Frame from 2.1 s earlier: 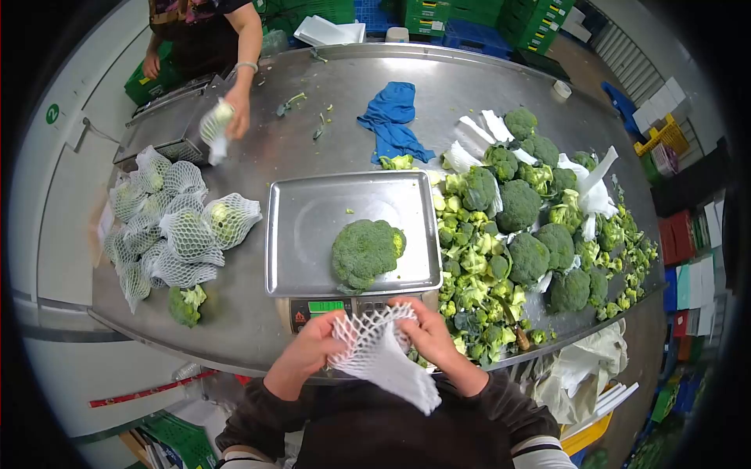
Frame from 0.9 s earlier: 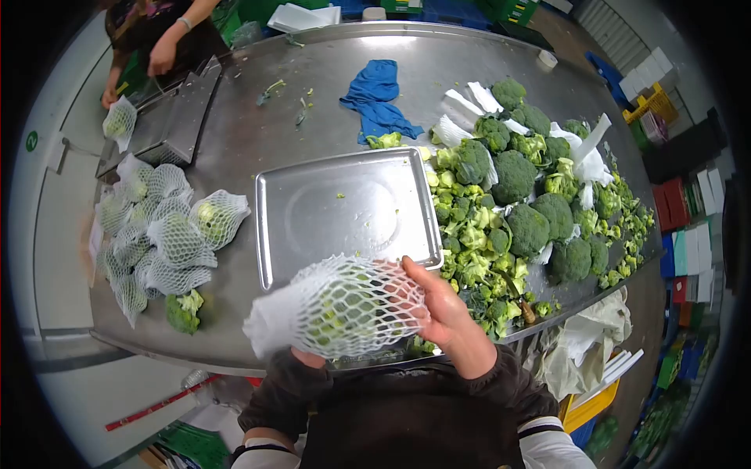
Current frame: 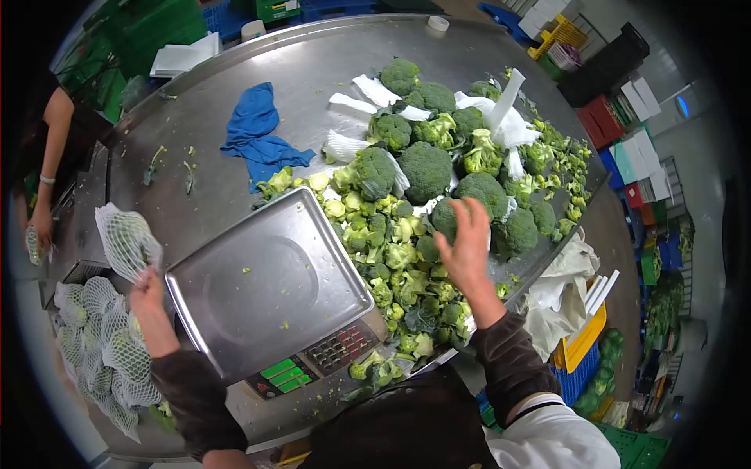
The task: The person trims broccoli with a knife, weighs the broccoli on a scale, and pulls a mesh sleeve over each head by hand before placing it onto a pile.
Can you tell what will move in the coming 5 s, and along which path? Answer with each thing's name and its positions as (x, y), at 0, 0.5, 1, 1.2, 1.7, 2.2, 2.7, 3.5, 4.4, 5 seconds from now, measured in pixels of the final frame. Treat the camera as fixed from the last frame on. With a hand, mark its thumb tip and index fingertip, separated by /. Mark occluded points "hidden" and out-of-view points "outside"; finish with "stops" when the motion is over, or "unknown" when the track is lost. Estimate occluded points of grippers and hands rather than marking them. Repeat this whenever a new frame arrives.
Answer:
broccoli head: (129, 244) (109, 253) stops
white foam mesh sleeve: (127, 240) (110, 251) stops
broccoli head: (449, 218) (458, 223) (310, 292) (247, 297) (229, 297) (229, 297) (229, 297) (229, 297) (315, 390) (157, 306)
white foam mesh sleeve: hidden hidden (502, 256) (502, 256) (504, 256) (418, 355) (434, 337) (312, 375) (308, 385) (154, 304)
left hand: (137, 276)/(138, 266) (203, 267)/(204, 247) (317, 321)/(269, 270) (264, 318)/(211, 284) (428, 312)/(416, 290) (421, 321)/(411, 310) (366, 332)/(356, 310) (302, 382)/(310, 377) (246, 358)/(283, 346) (143, 336)/(142, 310)
right hand: (444, 234)/(456, 205) (451, 241)/(478, 210) (440, 293)/(462, 255) (489, 252)/(502, 245) (504, 298)/(508, 295) (435, 324)/(444, 279) (367, 326)/(353, 310) (285, 349)/(275, 353) (329, 343)/(300, 353) (343, 343)/(335, 342)

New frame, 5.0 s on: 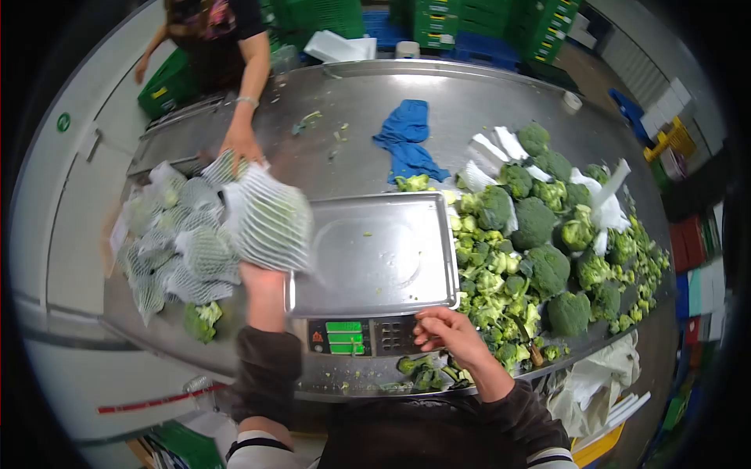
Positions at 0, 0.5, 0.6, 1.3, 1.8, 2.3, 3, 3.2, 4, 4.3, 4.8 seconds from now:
broccoli head: (270, 223) (221, 189) (237, 184) stops
white foam mesh sleeve: (268, 220) (221, 186) (237, 180) stops
broccoli head: (568, 313) (563, 312) (561, 312) (379, 257) (354, 253) (349, 238) (349, 238) (349, 238) (349, 238) (349, 238) (369, 339)
white foam mesh sleeve: hidden hidden hidden (604, 243) (604, 243) (534, 246) (474, 348) (490, 352) (365, 314) (338, 261) (359, 331)
left hand: (244, 237)/(256, 217) (199, 194)/(213, 192) (216, 188)/(228, 180) (400, 283)/(365, 229) (357, 263)/(333, 232) (488, 297)/(483, 273) (439, 309)/(452, 299) (440, 321)/(439, 303) (339, 310)/(346, 305) (309, 260)/(321, 255) (325, 290)/(363, 288)
right hand: (425, 319)/(416, 318) (569, 314)/(596, 294) (559, 322)/(588, 298) (416, 336)/(454, 267) (592, 251)/(610, 247) (522, 307)/(530, 296) (483, 286)/(472, 277) (449, 313)/(447, 296) (383, 293)/(378, 280) (366, 230)/(364, 216) (415, 277)/(384, 285)

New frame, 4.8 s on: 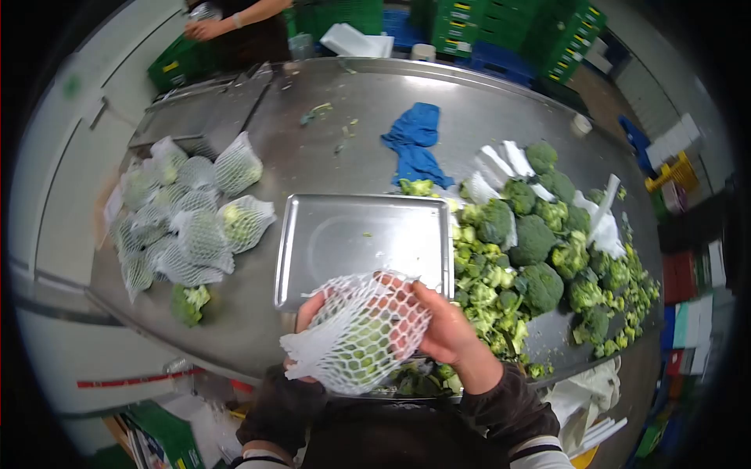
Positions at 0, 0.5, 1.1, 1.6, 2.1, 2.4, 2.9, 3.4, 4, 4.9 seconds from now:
broccoli head: (361, 342) (282, 251) hidden hidden (231, 197) stops
white foam mesh sleeve: (354, 334) (273, 248) hidden hidden (231, 194) stops
broccoli head: (540, 287) (540, 287) (557, 287) (406, 275) (395, 274) (395, 274) (387, 271) (438, 322) (446, 321) (476, 279)
knife with wooden handle: (517, 362) (517, 362) (517, 362) (517, 362) (517, 362) (515, 356) (525, 354) (501, 360) (533, 339) (527, 332)
left hand: (321, 288)/(360, 290) (265, 247)/(284, 228) (221, 202)/(233, 196) (418, 284)/(412, 227) (380, 283)/(370, 234) (379, 279)/(356, 212) (389, 292)/(379, 233) (449, 328)/(429, 286) (466, 322)/(445, 291) (479, 301)/(481, 244)
right hand: (415, 285)/(382, 289) (395, 334)/(388, 328) (551, 297)/(576, 278) (421, 310)/(418, 254) (542, 344)/(545, 338) (516, 365)/(524, 352) (525, 366)/(530, 357) (510, 372)/(517, 364) (535, 353)/(539, 337) (528, 340)/(543, 336)

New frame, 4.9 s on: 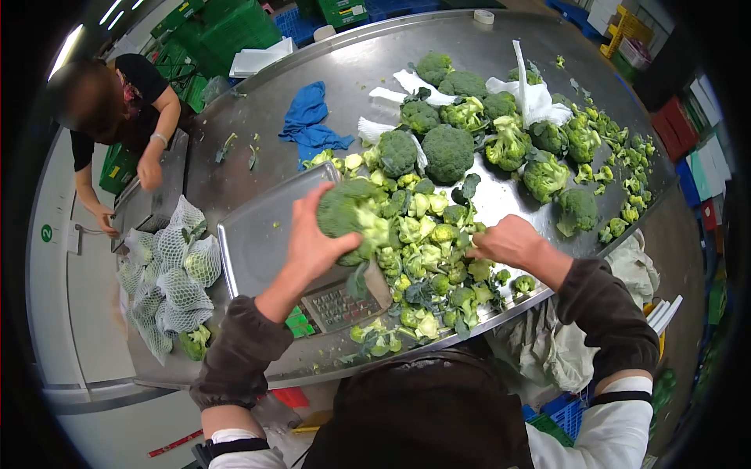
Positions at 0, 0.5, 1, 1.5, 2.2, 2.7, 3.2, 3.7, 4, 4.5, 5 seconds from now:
broccoli head: (353, 219) (349, 230) (368, 222) (377, 225) (295, 254) (275, 250) stops
white foam mesh sleeve: hidden hidden hidden hidden hidden hidden (461, 134) (399, 318) (436, 308) (332, 345) (296, 263)
knife with wooden handle: (465, 249) (435, 240) (438, 233) (417, 237) (495, 241) stops
left hand: (354, 239)/(330, 186) (335, 203)/(346, 210) (373, 214)/(353, 195) (375, 211)/(363, 198) (286, 289)/(272, 223) (289, 279)/(248, 236) (358, 277)/(317, 232) (391, 279)/(404, 272) (371, 293)/(355, 262) (269, 310)/(278, 309) (249, 277)/(261, 273)
right hand: (472, 257)/(494, 246) (447, 248)/(465, 233) (454, 241)/(467, 225) (412, 247)/(408, 209) (480, 241)/(496, 221) (520, 185)/(528, 169) (491, 137)/(487, 120) (387, 244)/(381, 228) (358, 283)/(355, 271) (313, 330)/(309, 338) (284, 230)/(279, 216)

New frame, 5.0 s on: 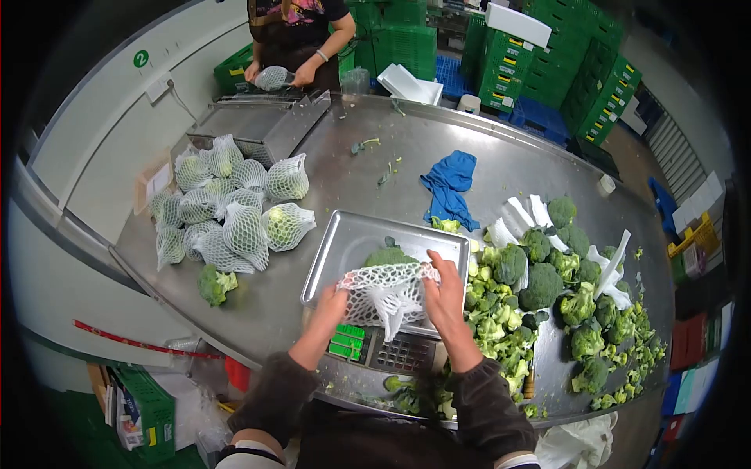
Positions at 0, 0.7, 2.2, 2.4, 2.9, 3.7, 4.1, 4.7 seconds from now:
broccoli head: (390, 265) (393, 357) (279, 194) stops
white foam mesh sleeve: (385, 295) (393, 353) (278, 191) stops
large broccoli head: (540, 286) (540, 286) (499, 305) (441, 298) (409, 290) (438, 323) (467, 356) (477, 350)
knife with wooden handle: (530, 372) (530, 372) (530, 372) (530, 372) (531, 369) (532, 375) (510, 395) (508, 381)
left hand: (346, 282)/(354, 285) (361, 315)/(390, 314) (496, 333)/(480, 276) (445, 308)/(430, 263) (399, 308)/(384, 238) (419, 326)/(425, 297) (456, 373)/(459, 313) (466, 377)/(470, 312)
right hand: (425, 275)/(426, 260) (456, 317)/(426, 317) (478, 331)/(535, 303) (470, 362)/(498, 325) (534, 376)/(540, 372) (522, 392)/(526, 385) (514, 404)/(517, 394) (513, 392)/(518, 389)

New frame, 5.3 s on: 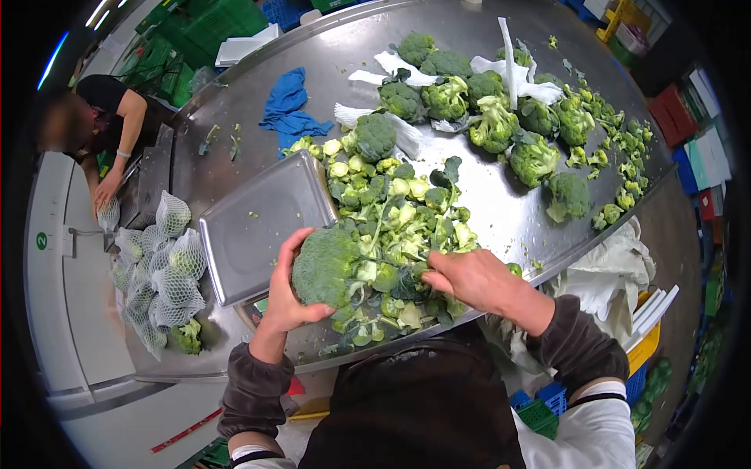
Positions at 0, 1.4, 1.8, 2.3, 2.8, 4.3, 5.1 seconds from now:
large broccoli head: (330, 269) (317, 251) (340, 249) (299, 197) (253, 239) (245, 243) (245, 243)
white foam mesh sleeve: (406, 137) (406, 137) (406, 137) (406, 137) (406, 137) (464, 207) (313, 340)
knife with wooden handle: (417, 270) (414, 265) (407, 254) (458, 195) (464, 198) hidden (405, 234)
left hand: (332, 306)/(311, 231) (279, 246)/(307, 230) (319, 236)/(335, 226) (262, 192)/(287, 182) (261, 266)/(232, 215) (327, 246)/(341, 231) (271, 304)/(293, 299)
right hand: (428, 280)/(444, 268) (439, 275)/(458, 258) (430, 259)/(454, 234) (474, 207)/(496, 206) (461, 181)/(464, 176) (399, 196)/(388, 203) (301, 309)/(298, 316)

